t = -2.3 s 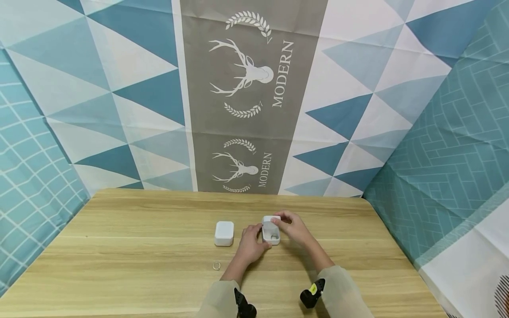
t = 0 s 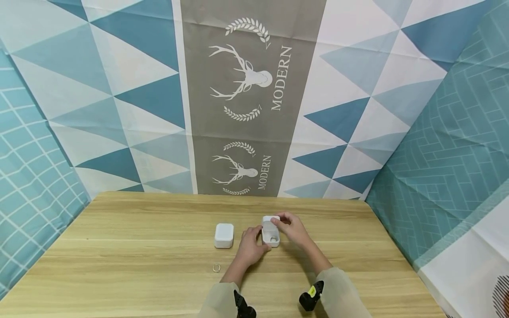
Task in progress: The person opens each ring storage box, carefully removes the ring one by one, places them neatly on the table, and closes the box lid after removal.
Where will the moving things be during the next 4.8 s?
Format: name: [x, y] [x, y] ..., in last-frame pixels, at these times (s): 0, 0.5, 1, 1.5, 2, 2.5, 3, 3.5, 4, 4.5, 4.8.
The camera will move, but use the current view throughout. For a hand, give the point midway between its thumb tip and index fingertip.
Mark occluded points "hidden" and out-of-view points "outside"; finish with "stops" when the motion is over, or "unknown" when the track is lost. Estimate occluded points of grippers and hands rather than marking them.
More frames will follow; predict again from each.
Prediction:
right hand: [268, 219] [272, 219] [276, 221] [278, 224] [276, 229] [274, 233] [271, 236] stops

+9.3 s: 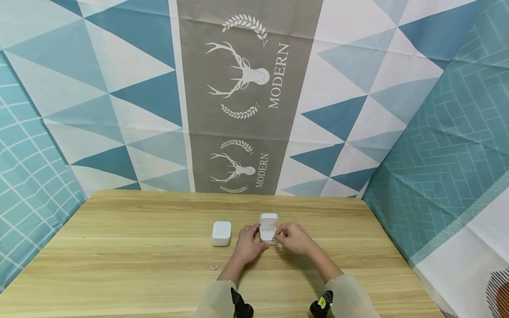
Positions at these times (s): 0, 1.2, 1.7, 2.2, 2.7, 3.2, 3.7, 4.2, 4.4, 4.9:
dark metal ring: [274, 239] [273, 246] [273, 248] [270, 251] stops
right hand: [271, 240] [268, 247] [268, 248] [267, 250] [267, 252] stops

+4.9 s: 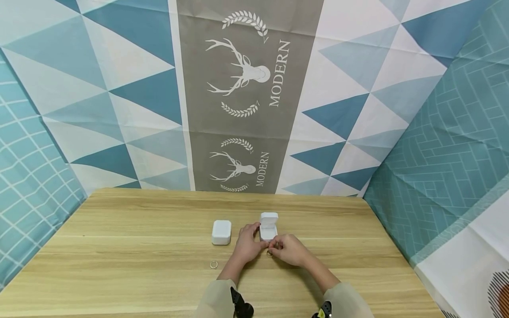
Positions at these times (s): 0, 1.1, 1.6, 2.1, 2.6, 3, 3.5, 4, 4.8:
right hand: [265, 254] [265, 253] [265, 254] [266, 252] [271, 244] [274, 236] [275, 226] [274, 219] [270, 215]

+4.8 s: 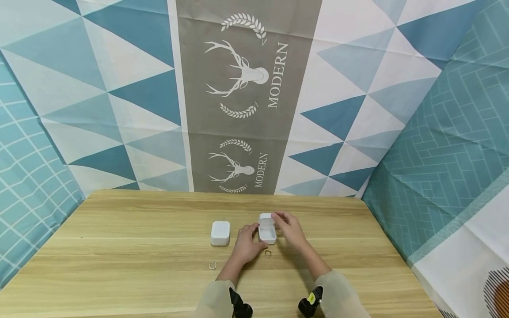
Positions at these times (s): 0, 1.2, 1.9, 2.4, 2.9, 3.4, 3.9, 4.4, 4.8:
right hand: [269, 215] [264, 215] [264, 217] [265, 218] [266, 220] [265, 222] stops

